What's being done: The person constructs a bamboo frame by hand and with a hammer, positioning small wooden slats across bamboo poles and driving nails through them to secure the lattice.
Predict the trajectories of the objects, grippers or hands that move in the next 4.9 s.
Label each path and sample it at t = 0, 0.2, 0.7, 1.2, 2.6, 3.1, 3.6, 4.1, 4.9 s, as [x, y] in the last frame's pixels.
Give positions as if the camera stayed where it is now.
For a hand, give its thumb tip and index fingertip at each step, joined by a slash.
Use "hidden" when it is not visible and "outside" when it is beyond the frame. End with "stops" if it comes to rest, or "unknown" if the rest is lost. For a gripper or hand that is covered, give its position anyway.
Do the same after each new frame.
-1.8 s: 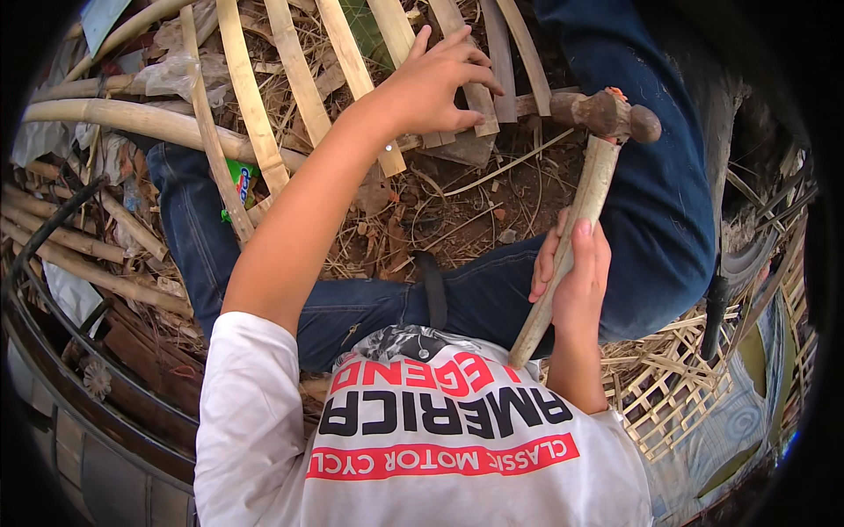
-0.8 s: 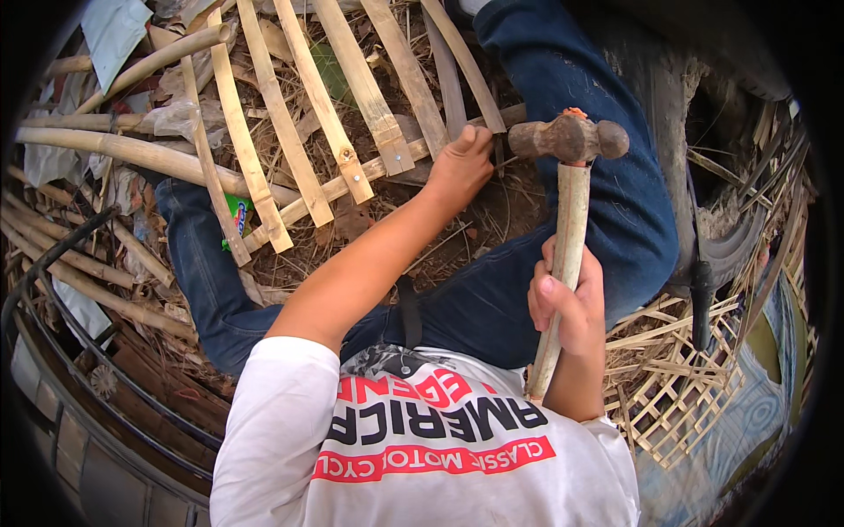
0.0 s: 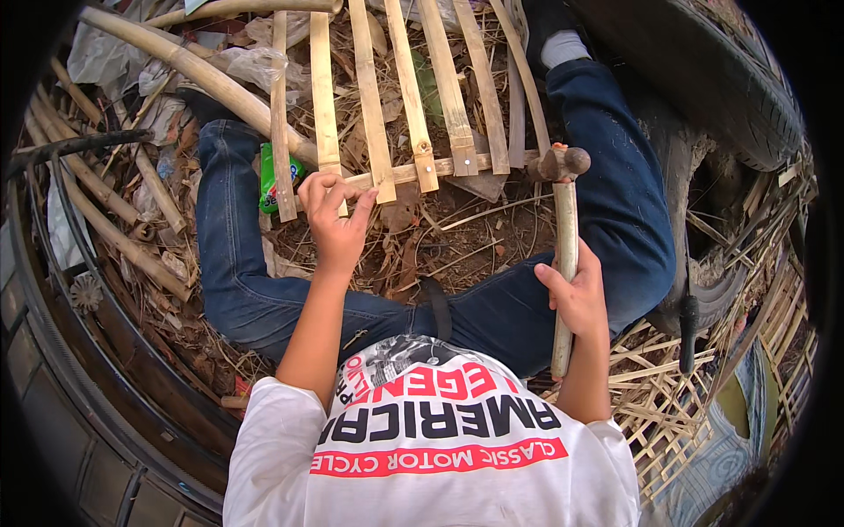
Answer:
ball-peen hammer with pale handle: [566, 237] [506, 259] [422, 264] [463, 282] stops
small metal nail: hidden hidden hidden [428, 177] [501, 155] [500, 152] [502, 155] stops
left hand: [376, 192]/[358, 197] [316, 171]/[302, 179] [313, 179]/[304, 180] [434, 177]/[429, 169] [481, 177]/[491, 142] [490, 167]/[492, 145] [497, 163]/[494, 157] [500, 161]/[492, 157] [498, 160]/[501, 136]
right hand: [537, 266]/[550, 252] [493, 289]/[509, 267] [421, 274]/[420, 263] [436, 210]/[455, 191] [506, 154]/[508, 153] [505, 154]/[509, 152] [505, 159]/[507, 154] [508, 153]/[504, 157] [513, 150]/[507, 157]

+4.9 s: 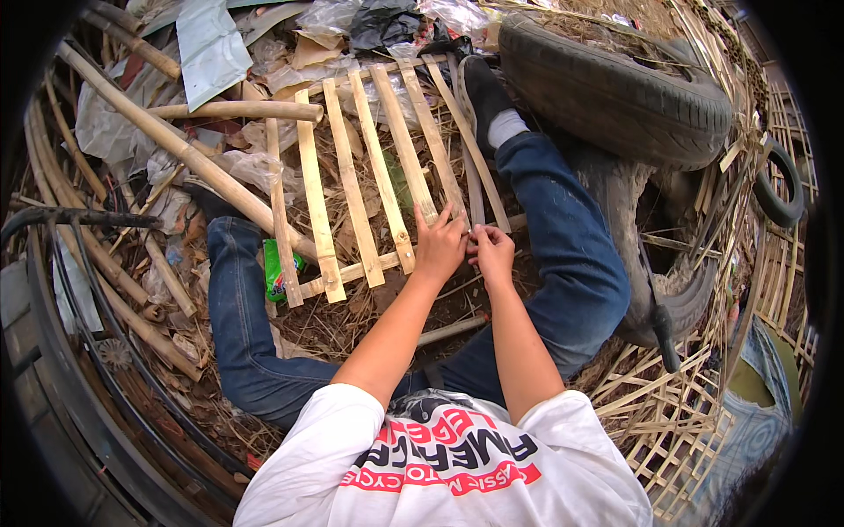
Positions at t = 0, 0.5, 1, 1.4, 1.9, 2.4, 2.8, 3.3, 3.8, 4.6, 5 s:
ball-peen hammer with pale handle: [446, 331] [446, 331] [442, 328] [480, 355] [531, 306] [508, 264] [502, 266] [496, 267] [492, 254] [471, 255] [484, 244]
right hand: [476, 225]/[473, 231] [438, 315]/[443, 310] [417, 339]/[419, 340] [462, 368]/[465, 367] [503, 325]/[499, 352] [488, 278]/[483, 301] [487, 281]/[482, 302] [486, 280]/[483, 301] [494, 274]/[490, 299] stops

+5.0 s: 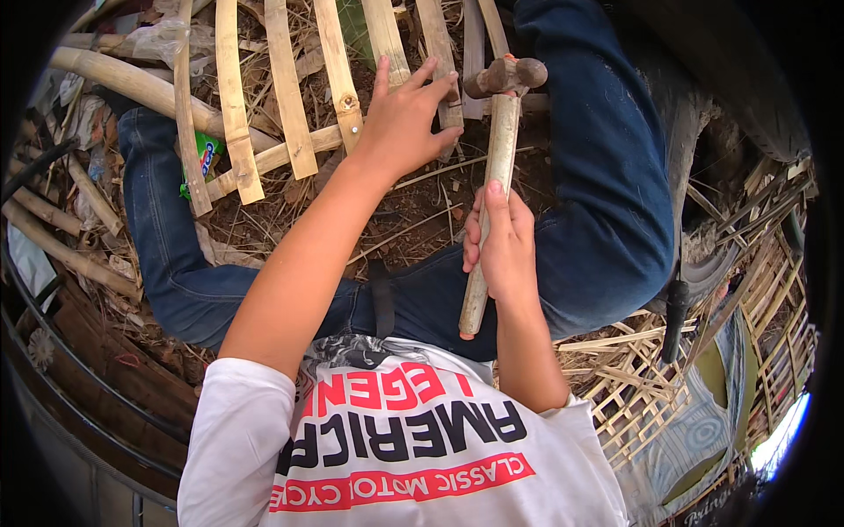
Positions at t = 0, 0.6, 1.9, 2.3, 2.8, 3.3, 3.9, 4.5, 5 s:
ball-peen hammer with pale handle: [498, 171] hidden [520, 176] [513, 176] [501, 179] [506, 176] [516, 177] [507, 183] [525, 182]
left hand: [457, 128]/[456, 76] [429, 121]/[455, 73] [463, 106]/[456, 83] [455, 106]/[458, 81] [461, 108]/[456, 93] [459, 105]/[457, 93] [463, 100]/[462, 81] [455, 100]/[454, 85] [462, 110]/[461, 96]

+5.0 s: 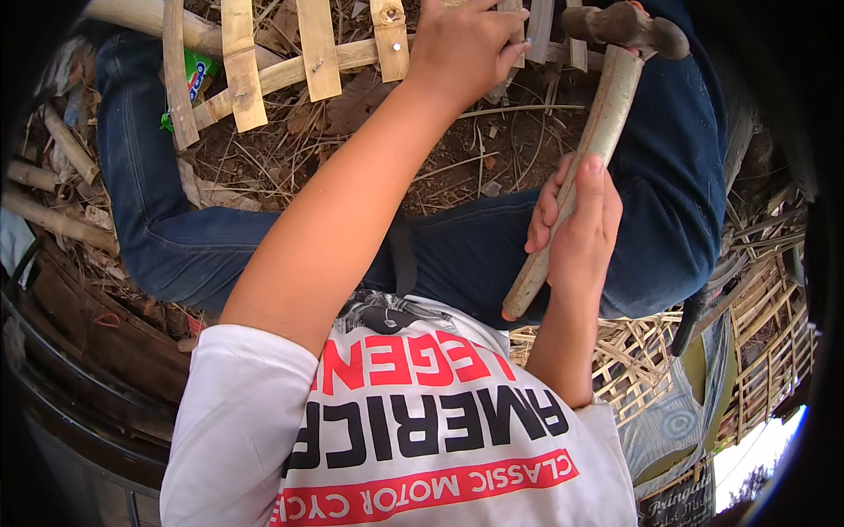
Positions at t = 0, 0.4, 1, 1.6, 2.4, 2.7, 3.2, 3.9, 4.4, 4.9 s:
ball-peen hammer with pale handle: [597, 138] [600, 135] [594, 132] [579, 126] [568, 120] [575, 119] [582, 140] [564, 136] [576, 122] [558, 132]
small metal nail: hidden hidden hidden [519, 35] [509, 40] [516, 40] [524, 38] [536, 49] [536, 48] hidden
left hand: [522, 42]/[523, 27] [515, 31]/[512, 19] [516, 33]/[520, 13] [500, 35]/[505, 25] [497, 42]/[492, 31] [506, 41]/[501, 29] [515, 41]/[510, 29] [523, 51]/[523, 40] stops
right hand: [580, 129]/[548, 168] [588, 137]/[551, 172] [592, 135]/[552, 166] [579, 126]/[543, 157] [564, 122]/[536, 156] [568, 122]/[540, 157] [580, 135]/[549, 166] [561, 133]/[527, 157] [572, 132]/[539, 155] [548, 140]/[522, 167]

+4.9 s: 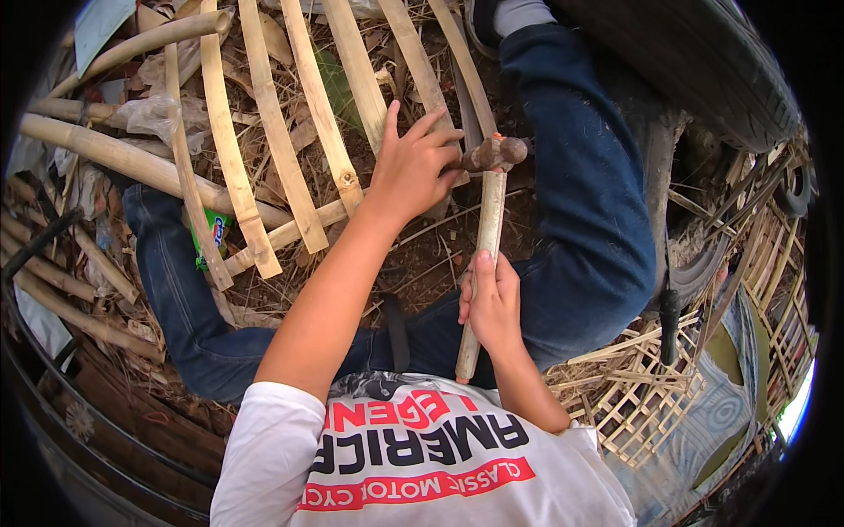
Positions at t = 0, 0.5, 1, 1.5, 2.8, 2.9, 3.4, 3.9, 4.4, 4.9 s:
ball-peen hammer with pale handle: [489, 237] [490, 235] [508, 236] [479, 255] [522, 221] [538, 211] [482, 158] [487, 157] [484, 152] [468, 155]
bamboo slat frame: [320, 112] [320, 112] [320, 112] [320, 112] [320, 112] [320, 112] [320, 112] [310, 76] [293, 71] [285, 66]
left hand: [451, 172]/[453, 162] [451, 170]/[453, 161] [454, 167]/[454, 164] [454, 166]/[453, 166] [291, 207]/[306, 223] [276, 229]/[298, 247] [182, 240]/[210, 237] [199, 223]/[221, 234] [169, 219]/[196, 218] [154, 207]/[173, 208]
right hand: [481, 248]/[469, 271] [481, 243]/[470, 267] [500, 248]/[480, 265] [453, 252]/[458, 280] [471, 238]/[478, 255] [485, 220]/[495, 237] [456, 176]/[460, 180] [461, 162]/[469, 170] [455, 161]/[464, 168] [433, 163]/[443, 165]

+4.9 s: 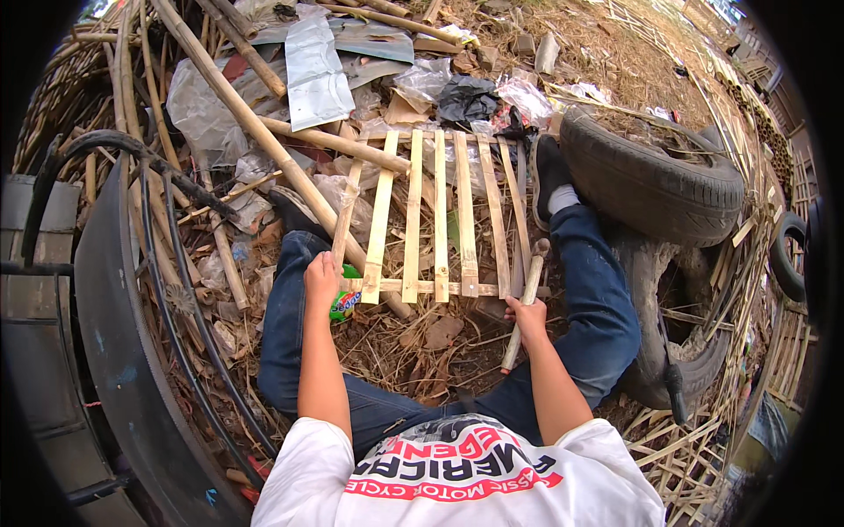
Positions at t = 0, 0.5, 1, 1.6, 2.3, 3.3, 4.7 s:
ball-peen hammer with pale handle: [529, 294] [528, 299] [532, 305] [529, 323] [533, 305] [539, 307] [542, 313]
bamboo slat frame: [440, 213] [434, 211] [428, 207] [414, 199] [418, 196] [420, 201] [436, 210]
left hand: [327, 252]/[333, 264] [320, 243]/[321, 253] [305, 227]/[305, 237] [291, 210]/[291, 222] [477, 273]/[464, 289] [498, 269]/[487, 275] [328, 250]/[326, 269]
right hand: [507, 297]/[512, 301] [505, 300]/[510, 303] [512, 298]/[513, 300] [509, 314]/[514, 319] [513, 296]/[515, 302] [517, 304]/[523, 305] [522, 314]/[530, 313]

